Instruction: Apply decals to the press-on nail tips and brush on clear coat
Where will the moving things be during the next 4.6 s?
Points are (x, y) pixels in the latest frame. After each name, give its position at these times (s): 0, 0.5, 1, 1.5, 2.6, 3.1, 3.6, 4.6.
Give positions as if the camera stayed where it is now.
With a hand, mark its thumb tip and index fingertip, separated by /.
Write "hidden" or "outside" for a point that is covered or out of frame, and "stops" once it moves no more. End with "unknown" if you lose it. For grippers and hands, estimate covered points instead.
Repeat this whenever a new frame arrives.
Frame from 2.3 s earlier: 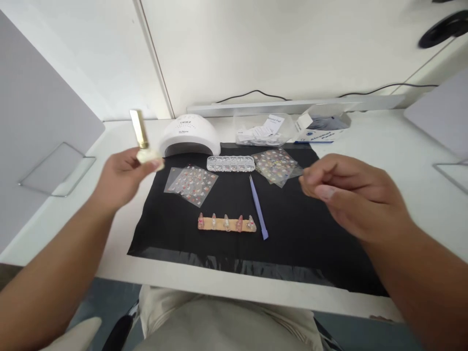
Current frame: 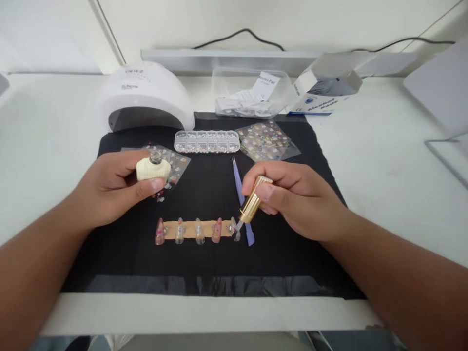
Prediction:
cream nail polish bottle: (154, 170) (152, 172) (148, 168) (148, 169) (149, 169) (149, 170) (153, 173) (175, 189)
gold polish cap with brush: (254, 200) (257, 202) (252, 196) (254, 196) (254, 188) (260, 179) (266, 173) (261, 164)
left hand: (163, 178)/(153, 184) (160, 183)/(159, 182) (159, 178)/(161, 179) (159, 180)/(158, 184) (157, 179)/(161, 182) (157, 180)/(160, 185) (162, 180)/(161, 187) (180, 192)/(180, 190)
right hand: (249, 184)/(247, 198) (252, 185)/(251, 201) (240, 180)/(246, 195) (242, 174)/(248, 192) (247, 166)/(250, 184) (252, 155)/(257, 177) (275, 146)/(262, 166) (274, 156)/(256, 152)

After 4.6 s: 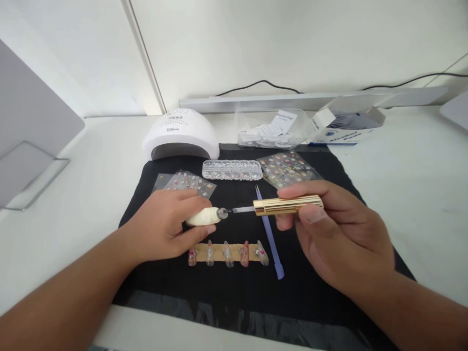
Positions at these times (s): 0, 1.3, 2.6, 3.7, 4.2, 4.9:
cream nail polish bottle: (205, 216) (193, 211) stops
gold polish cap with brush: (287, 205) (294, 228) (288, 211) (283, 213) (283, 213) (278, 214)
left hand: (210, 221)/(208, 217) (200, 214)/(199, 213) (199, 216)/(197, 215) (198, 216)/(199, 214) stops
right hand: (298, 199)/(282, 194) (294, 210)/(286, 225) (278, 190)/(283, 209) (272, 193)/(279, 211) (273, 194)/(279, 209) (268, 201)/(273, 213)

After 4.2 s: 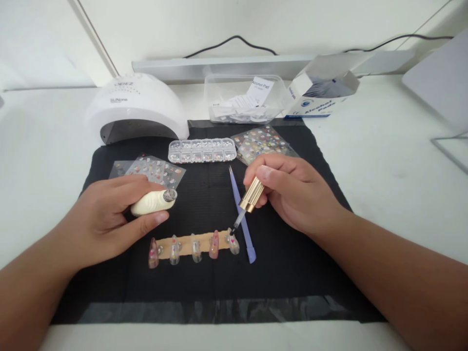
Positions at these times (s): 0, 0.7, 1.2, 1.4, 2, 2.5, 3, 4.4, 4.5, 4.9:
cream nail polish bottle: (152, 203) (152, 202) (151, 202) (151, 203) (150, 203) (150, 203) (166, 209) (166, 210) (160, 210) (156, 207)
gold polish cap with brush: (254, 191) (249, 193) (261, 194) (254, 200) (255, 199) (260, 202) (286, 175) (267, 187) (264, 195) (242, 227)
left hand: (159, 206)/(163, 201) (162, 207)/(166, 200) (159, 207)/(162, 202) (159, 207)/(164, 200) (159, 208)/(160, 203) (159, 207)/(162, 201) (172, 213)/(173, 211) (169, 215)/(169, 208) (166, 215)/(166, 208) (163, 212)/(162, 206)
right hand: (242, 171)/(250, 187) (238, 179)/(244, 192) (250, 170)/(255, 190) (241, 183)/(247, 199) (241, 183)/(249, 197) (243, 178)/(253, 201) unknown

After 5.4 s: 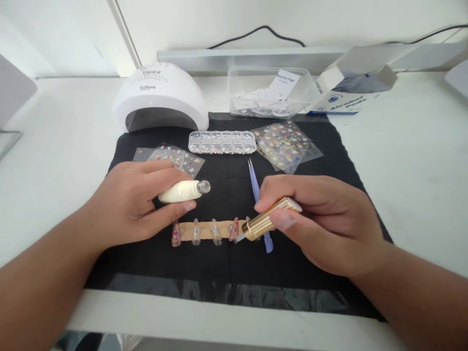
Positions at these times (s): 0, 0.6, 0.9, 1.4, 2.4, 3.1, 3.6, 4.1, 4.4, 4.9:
cream nail polish bottle: (181, 192) (181, 192) (180, 192) (180, 192) (189, 198) (200, 206) (186, 200) (182, 199) stops
gold polish cap with brush: (270, 218) (271, 212) (280, 203) (282, 197) (304, 173) (255, 204) (318, 181) (271, 206) (279, 202) (278, 198)
left hand: (189, 198)/(187, 192) (189, 199)/(188, 193) (187, 199)/(186, 194) (187, 199)/(188, 193) (195, 202)/(195, 197) (200, 208)/(195, 203) (191, 204)/(190, 198) (189, 203)/(189, 195) stops
right hand: (260, 203)/(266, 221) (262, 196)/(265, 215) (275, 181)/(274, 203) (275, 176)/(273, 198) (330, 157)/(297, 163) (249, 204)/(245, 204) (345, 156)/(311, 167) (266, 189)/(265, 205) (276, 183)/(269, 196) (267, 180)/(269, 194)

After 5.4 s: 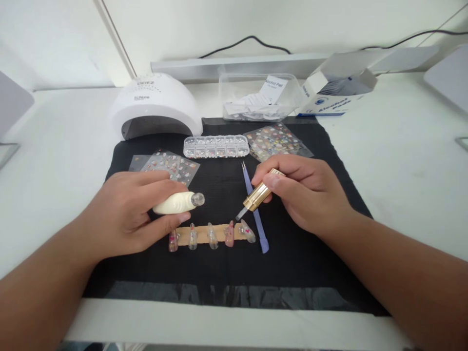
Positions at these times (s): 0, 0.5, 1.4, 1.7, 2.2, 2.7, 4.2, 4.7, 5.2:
cream nail polish bottle: (176, 203) (177, 203) (176, 203) (176, 202) (177, 202) (175, 202) (171, 205) (169, 204) (157, 191)
gold polish cap with brush: (263, 191) (261, 191) (267, 198) (260, 204) (260, 200) (292, 184) (213, 190) (227, 177) (233, 210)
left hand: (182, 207)/(183, 200) (182, 208)/(184, 201) (183, 207)/(184, 199) (183, 208)/(183, 200) (184, 207)/(183, 200) (180, 207)/(176, 203) (174, 210)/(171, 210) (174, 212)/(169, 210) (167, 199)/(159, 200)
right hand: (251, 175)/(257, 187) (250, 175)/(255, 188) (257, 179)/(261, 194) (250, 188)/(255, 204) (249, 183)/(253, 198) (315, 148)/(285, 169) (215, 182)/(207, 184) (239, 161)/(227, 167) (223, 196)/(234, 213)

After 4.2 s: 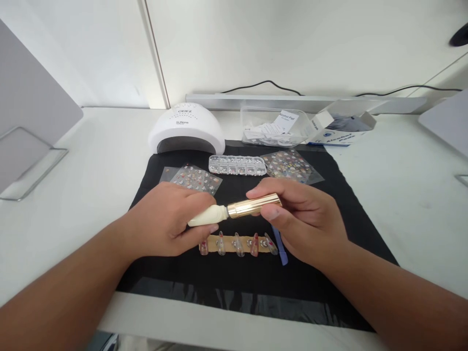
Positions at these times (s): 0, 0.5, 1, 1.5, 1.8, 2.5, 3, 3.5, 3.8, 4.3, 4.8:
cream nail polish bottle: (208, 215) (206, 214) (195, 203) (196, 202) (197, 203) (196, 203) (197, 204) (195, 204) (196, 203) (195, 205) (202, 214)
gold polish cap with brush: (254, 206) (268, 197) (268, 223) (270, 221) (265, 223) (267, 222) (269, 218) (265, 215) (265, 220) (264, 217) (284, 192)
left hand: (213, 220)/(206, 220) (213, 221)/(205, 220) (203, 210)/(195, 211) (207, 213)/(196, 212) (207, 211)/(196, 211) (206, 212)/(197, 212) (207, 213)/(197, 212) (203, 212)/(199, 212) (203, 212)/(198, 211) (203, 212)/(197, 211) (208, 221)/(203, 219)
right hand: (257, 200)/(247, 201) (280, 187)/(266, 190) (262, 211)/(267, 227) (258, 207)/(267, 223) (253, 210)/(266, 227) (255, 208)/(266, 223) (260, 204)/(270, 223) (258, 202)/(268, 219) (250, 209)/(265, 225) (253, 205)/(264, 222) (294, 175)/(280, 184)

